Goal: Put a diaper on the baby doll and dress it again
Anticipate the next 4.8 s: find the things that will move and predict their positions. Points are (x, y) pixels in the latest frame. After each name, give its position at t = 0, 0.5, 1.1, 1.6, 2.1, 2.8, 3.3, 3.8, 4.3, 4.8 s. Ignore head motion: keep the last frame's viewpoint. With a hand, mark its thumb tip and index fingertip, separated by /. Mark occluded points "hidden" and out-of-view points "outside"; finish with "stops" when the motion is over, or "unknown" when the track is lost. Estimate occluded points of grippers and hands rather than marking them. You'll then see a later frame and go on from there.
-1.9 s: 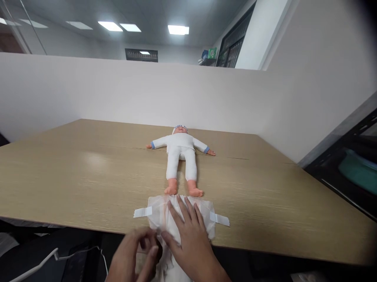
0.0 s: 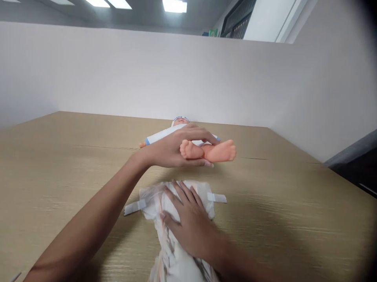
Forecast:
baby doll in white outfit: (184, 141) (185, 133) (178, 138) (191, 153) (184, 150) (190, 155) stops
white disposable diaper: (176, 235) (176, 205) (176, 176) (180, 179) (180, 179) (180, 180) (184, 172) (183, 155) (182, 168) (183, 177)
left hand: (213, 170)/(219, 152) (199, 147)/(206, 132) (199, 157)/(208, 142) (176, 187)/(183, 172) (141, 194)/(165, 188) (160, 193)/(164, 191) (166, 163)/(165, 165) (174, 135)/(169, 140) (171, 144)/(166, 154) (206, 160)/(202, 156)

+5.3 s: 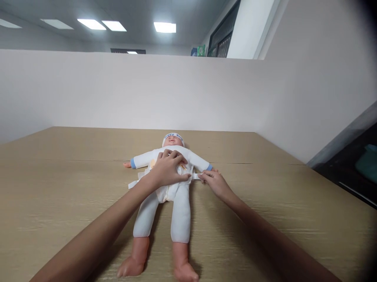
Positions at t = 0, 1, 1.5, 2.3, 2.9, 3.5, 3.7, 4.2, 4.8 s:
left hand: (189, 176)/(186, 165) (189, 177)/(186, 164) (175, 160)/(175, 151) (142, 178)/(132, 182) (141, 159)/(138, 159) (158, 146)/(161, 151) (152, 155)/(154, 155) (157, 162)/(156, 166) (162, 205)/(156, 205)
right hand: (199, 174)/(204, 183) (188, 175)/(184, 167) (197, 174)/(190, 161) (150, 165)/(146, 158) (149, 171)/(156, 180) (152, 162)/(165, 164) (161, 156)/(168, 162) (168, 159)/(172, 160) (178, 218)/(178, 220)

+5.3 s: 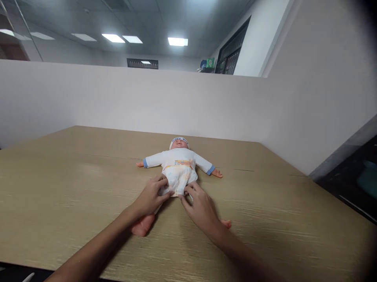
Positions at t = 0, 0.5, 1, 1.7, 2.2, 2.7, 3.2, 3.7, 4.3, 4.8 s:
white disposable diaper: (178, 178) (178, 178) (176, 181) (177, 182) (177, 181) (177, 180) (178, 180) (180, 186) stops
left hand: (175, 190)/(167, 193) (173, 191)/(167, 188) (171, 188)/(165, 183) (170, 182)/(169, 185) unknown
right hand: (182, 195)/(182, 196) (182, 192)/(189, 186) (186, 188)/(189, 190) (182, 190)/(185, 192) (183, 188)/(187, 192) (186, 188)/(190, 189) (189, 165)/(196, 173) (197, 163)/(202, 172) (190, 165)/(191, 172) (212, 165)/(205, 162)

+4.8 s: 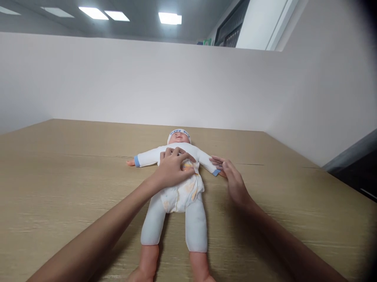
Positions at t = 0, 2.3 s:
baby doll in white outfit: (177, 175) outside
white disposable diaper: (179, 193) outside
left hand: (192, 167)/(195, 162) outside
right hand: (221, 163)/(211, 159) outside

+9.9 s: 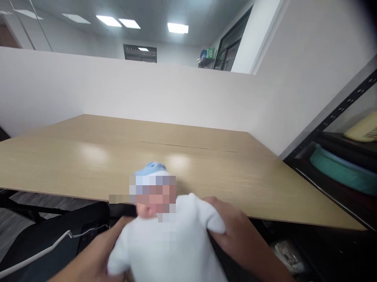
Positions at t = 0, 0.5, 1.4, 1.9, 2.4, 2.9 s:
baby doll in white outfit: (174, 262) (179, 210) (180, 176) (180, 151) (179, 144) (179, 144)
left hand: (129, 255)/(142, 222) (153, 190)/(154, 182) (158, 166)/(153, 162) (163, 146)/(157, 144) (164, 140)/(160, 135) (158, 142)/(157, 135)

